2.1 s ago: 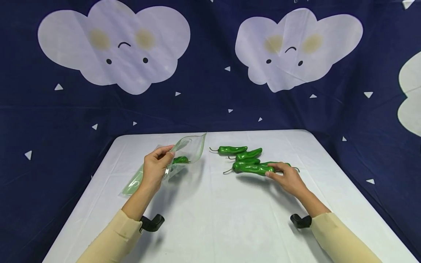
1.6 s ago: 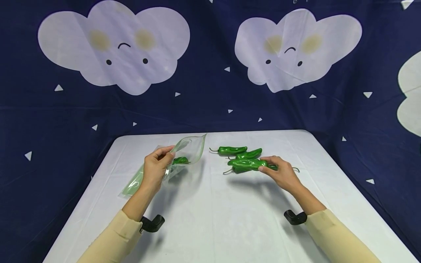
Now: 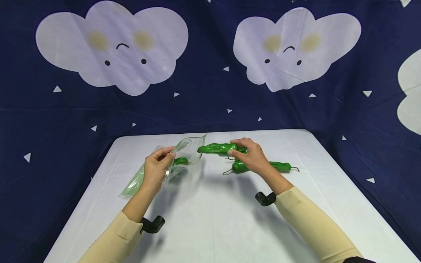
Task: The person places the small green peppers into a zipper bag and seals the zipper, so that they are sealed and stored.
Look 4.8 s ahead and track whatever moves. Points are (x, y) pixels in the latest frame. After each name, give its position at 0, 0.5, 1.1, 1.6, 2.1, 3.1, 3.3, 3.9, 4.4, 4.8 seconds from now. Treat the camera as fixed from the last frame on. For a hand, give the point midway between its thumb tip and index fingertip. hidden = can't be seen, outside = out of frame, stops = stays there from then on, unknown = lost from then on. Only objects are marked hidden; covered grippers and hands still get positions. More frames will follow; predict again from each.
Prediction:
small green pepper: (218, 149) (212, 148) (207, 147) (204, 148) (201, 148) (190, 151) (189, 151) (184, 152) (180, 156) (180, 156)
right hand: (229, 147) (222, 145) (216, 143) (211, 144) (207, 145) (196, 147) (195, 146) (191, 147) (196, 146) (207, 146)

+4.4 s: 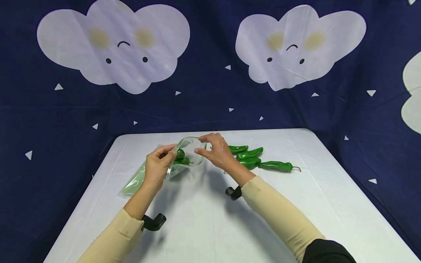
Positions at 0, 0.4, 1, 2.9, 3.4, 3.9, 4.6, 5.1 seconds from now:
right hand: (198, 145) (209, 145) (226, 147) (274, 156) (278, 158) (280, 161) (283, 167) (284, 170)

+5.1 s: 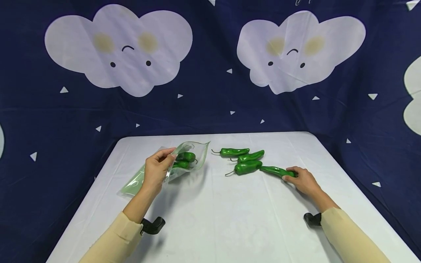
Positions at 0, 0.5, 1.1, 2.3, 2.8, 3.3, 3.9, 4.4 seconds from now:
small green pepper: (278, 172) (278, 172) (277, 169) (259, 163) (247, 159) (237, 157) (225, 155) (215, 155)
right hand: (285, 173) (287, 173) (287, 171) (269, 164) (257, 160) (247, 158) (235, 156) (224, 155)

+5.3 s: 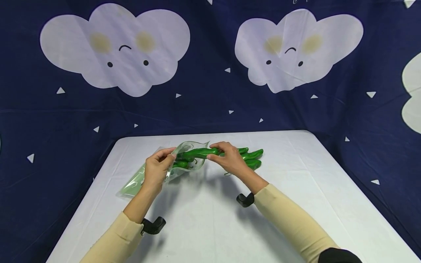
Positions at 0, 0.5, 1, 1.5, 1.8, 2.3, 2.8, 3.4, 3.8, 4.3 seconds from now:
small green pepper: (199, 153) (195, 154) (188, 156) (187, 156) (185, 157) (182, 163) stops
right hand: (209, 152) (204, 152) (197, 154) (194, 153) (192, 154) (197, 153) (212, 152) (224, 154) (234, 157) (242, 159)

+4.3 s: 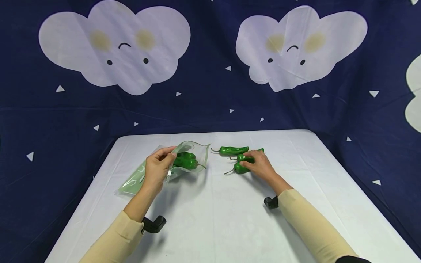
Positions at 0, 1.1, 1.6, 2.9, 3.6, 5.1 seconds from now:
small green pepper: (245, 167) (246, 169) (247, 171) (246, 171) (239, 171) (217, 167)
right hand: (243, 158) (252, 165) (254, 171) (252, 171) (246, 169) (223, 165)

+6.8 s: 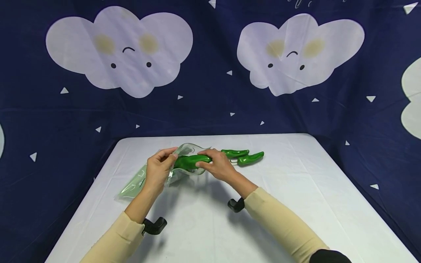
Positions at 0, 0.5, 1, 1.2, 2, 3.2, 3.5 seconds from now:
small green pepper: (193, 162) (188, 163) (186, 163) (185, 164) (185, 168) stops
right hand: (197, 159) (193, 161) (190, 162) (190, 161) (215, 150) (248, 152) (253, 152)

